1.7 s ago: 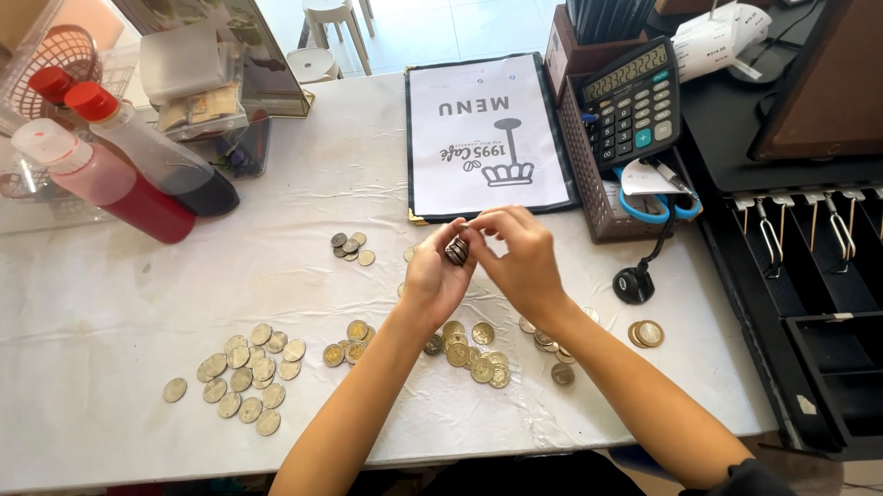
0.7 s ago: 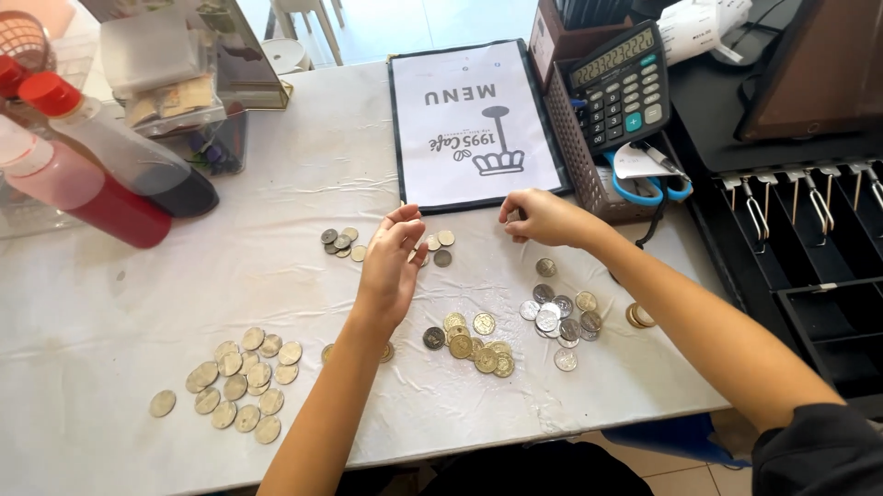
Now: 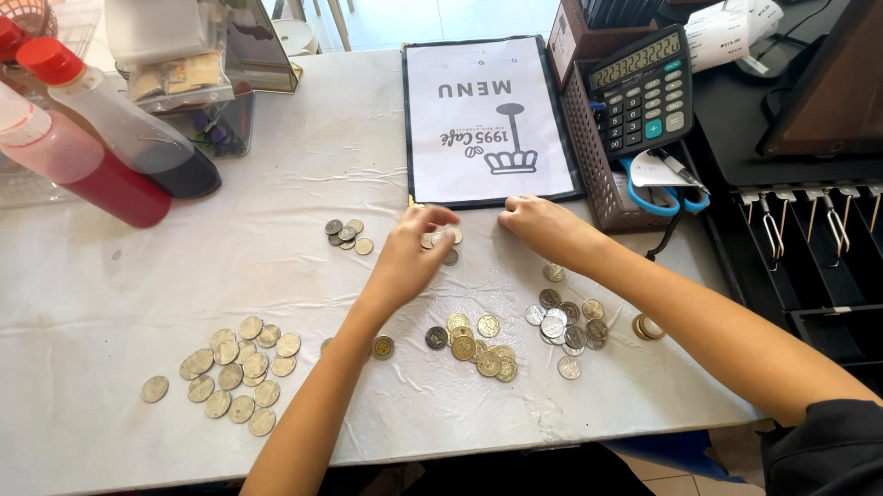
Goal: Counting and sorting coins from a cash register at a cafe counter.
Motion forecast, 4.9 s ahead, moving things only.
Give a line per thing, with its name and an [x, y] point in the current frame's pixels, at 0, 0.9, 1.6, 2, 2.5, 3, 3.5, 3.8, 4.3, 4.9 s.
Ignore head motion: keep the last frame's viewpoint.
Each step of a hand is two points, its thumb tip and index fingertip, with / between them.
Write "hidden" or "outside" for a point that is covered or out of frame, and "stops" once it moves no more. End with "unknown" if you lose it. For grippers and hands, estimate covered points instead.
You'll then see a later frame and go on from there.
larger handful of silver coins: [439, 244] [412, 268] [415, 270] hidden hidden hidden [381, 256] [424, 256] [450, 254] [470, 258]
small handful of silver coins: [454, 236] [440, 248] [441, 249] [444, 247] [442, 247] [413, 272] [479, 252] [488, 250] [499, 238] [515, 237]
left hand: [445, 232]/[449, 219] [417, 254]/[426, 235] [427, 275]/[413, 255] [429, 274]/[416, 262] [370, 243]/[381, 252] [419, 294]/[393, 290] [396, 237]/[403, 224] [430, 232]/[431, 236] [437, 254]/[451, 236] [459, 257]/[470, 242]
right hand: [521, 227]/[513, 224] [444, 267]/[440, 251] [448, 263]/[452, 245] [447, 266]/[445, 244] [437, 262]/[437, 262] [419, 286]/[407, 268] [463, 245]/[452, 244] [485, 261]/[467, 253] [514, 230]/[489, 225] [528, 227]/[505, 226]

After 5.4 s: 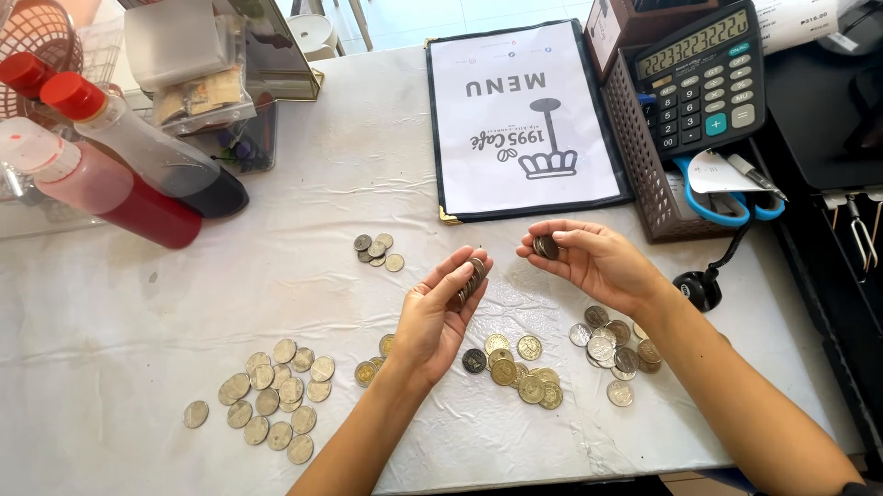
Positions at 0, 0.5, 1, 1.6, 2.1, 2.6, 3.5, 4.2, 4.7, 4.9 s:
short stack of silver coins: [544, 233] [544, 233] [544, 233] [544, 233] [544, 233] [601, 262] [740, 331] outside hidden hidden
larger handful of silver coins: [469, 280] [488, 274] [511, 264] [486, 267] [482, 241] [467, 243] [730, 320] outside hidden hidden
left hand: [467, 270]/[471, 254] [480, 255]/[488, 244] [499, 252]/[506, 252] [480, 238]/[505, 232] [495, 231]/[501, 225] [481, 257]/[484, 243] [734, 334]/[766, 315] outside outside outside
right hand: [559, 230]/[533, 233] [542, 253]/[525, 215] [538, 246]/[534, 207] [515, 261]/[503, 231] [539, 234]/[537, 202] [545, 242]/[534, 228] [748, 287]/[707, 295] outside outside outside

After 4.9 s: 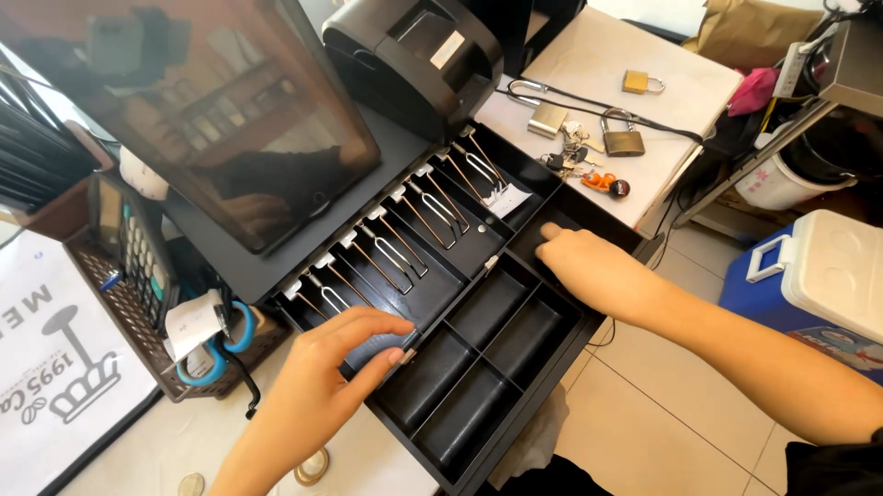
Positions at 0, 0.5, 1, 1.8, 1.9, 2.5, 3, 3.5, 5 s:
cluster of small silver and dark coins: outside outside outside outside outside outside outside outside [588, 246]
left hand: [398, 353]/[408, 329] [365, 368]/[379, 341] [210, 465]/[248, 411] outside outside outside outside outside [329, 381]/[334, 337]
right hand: [559, 265]/[553, 264] [558, 270]/[549, 261] [512, 300]/[475, 274] outside outside outside outside outside [592, 185]/[598, 218]

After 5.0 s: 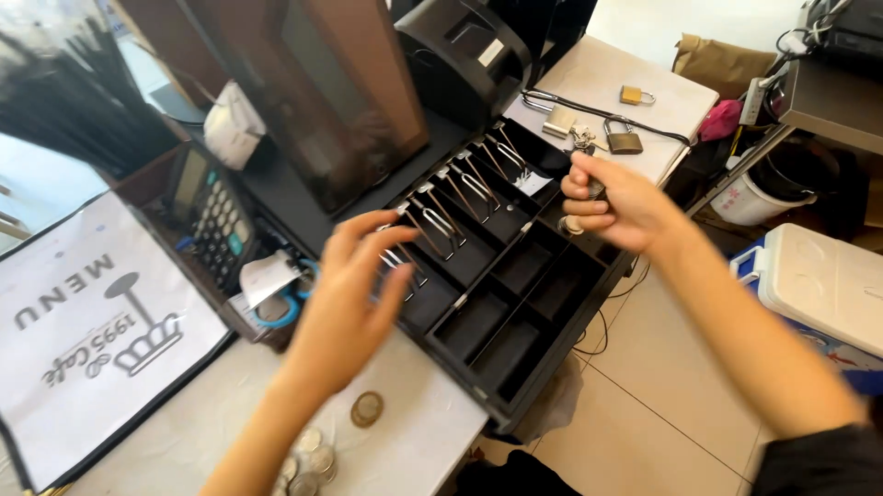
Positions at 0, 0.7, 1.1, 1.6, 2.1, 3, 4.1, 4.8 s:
black desk calculator: [210, 220] [210, 220] [210, 220] [202, 208] [164, 212] outside outside outside
cluster of small silver and dark coins: [593, 189] [567, 212] [576, 221] [588, 235] [588, 235] hidden hidden hidden
left hand: [406, 272]/[411, 235] [206, 290]/[202, 271] [200, 295]/[197, 276] [247, 223]/[168, 219] [177, 218]/[147, 203] outside outside outside
right hand: [593, 143]/[600, 167] [573, 219]/[556, 212] [593, 252]/[571, 239] [528, 327]/[520, 310] [428, 440]/[422, 426] [133, 447]/[120, 419] outside outside/[156, 473]

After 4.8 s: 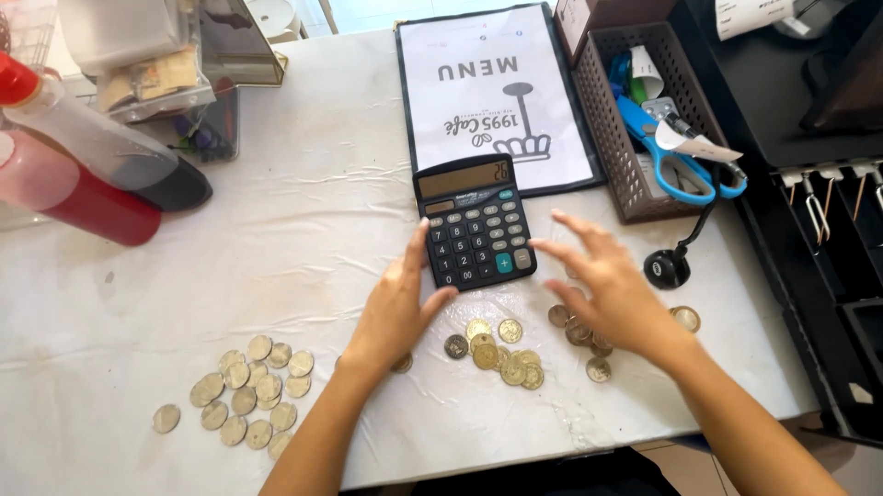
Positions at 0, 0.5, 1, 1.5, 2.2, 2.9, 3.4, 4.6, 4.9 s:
stack of copper-rimmed coins: [684, 320] [669, 315] [770, 309] outside [860, 310] stops
left hand: [454, 293]/[418, 217] [426, 286]/[418, 237] [430, 280]/[423, 232] [452, 263]/[455, 231] [417, 257]/[416, 215] [425, 265]/[429, 221] [426, 268]/[427, 221] stops
right hand: [545, 286]/[533, 242] [657, 337]/[656, 299] [661, 330]/[663, 313] [861, 297]/outside [522, 297]/[498, 277] [505, 228]/[489, 209] [503, 217]/[488, 200] [492, 266]/[462, 248] [474, 269]/[441, 253]

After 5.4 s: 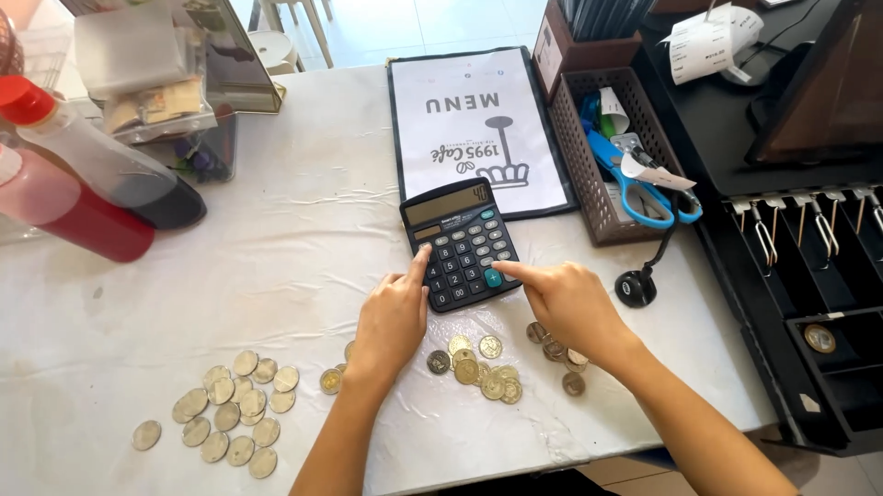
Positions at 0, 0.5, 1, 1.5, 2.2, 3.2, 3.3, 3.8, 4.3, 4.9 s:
black desk calculator: [459, 244] [459, 244] [492, 234] stops
bunch of gold coins: [483, 369] [483, 369] [483, 369] [483, 369] [476, 360] [450, 397] [429, 401] [417, 404] [422, 400] [405, 405]
left hand: [424, 290]/[424, 243] [426, 282]/[418, 234] [431, 298]/[443, 242] [464, 384]/[471, 343] [433, 360]/[446, 360] [428, 368]/[461, 341] [409, 372]/[440, 344] [394, 376]/[423, 352] [385, 367]/[425, 340] [382, 376]/[410, 347]
right hand: [522, 286]/[492, 269] [537, 257]/[528, 225] [543, 261]/[545, 241] [505, 398]/[505, 349] [496, 337]/[477, 314] [468, 369]/[474, 337] [481, 360]/[486, 337] [470, 390]/[476, 354] [513, 414]/[509, 384] [466, 379]/[450, 348]

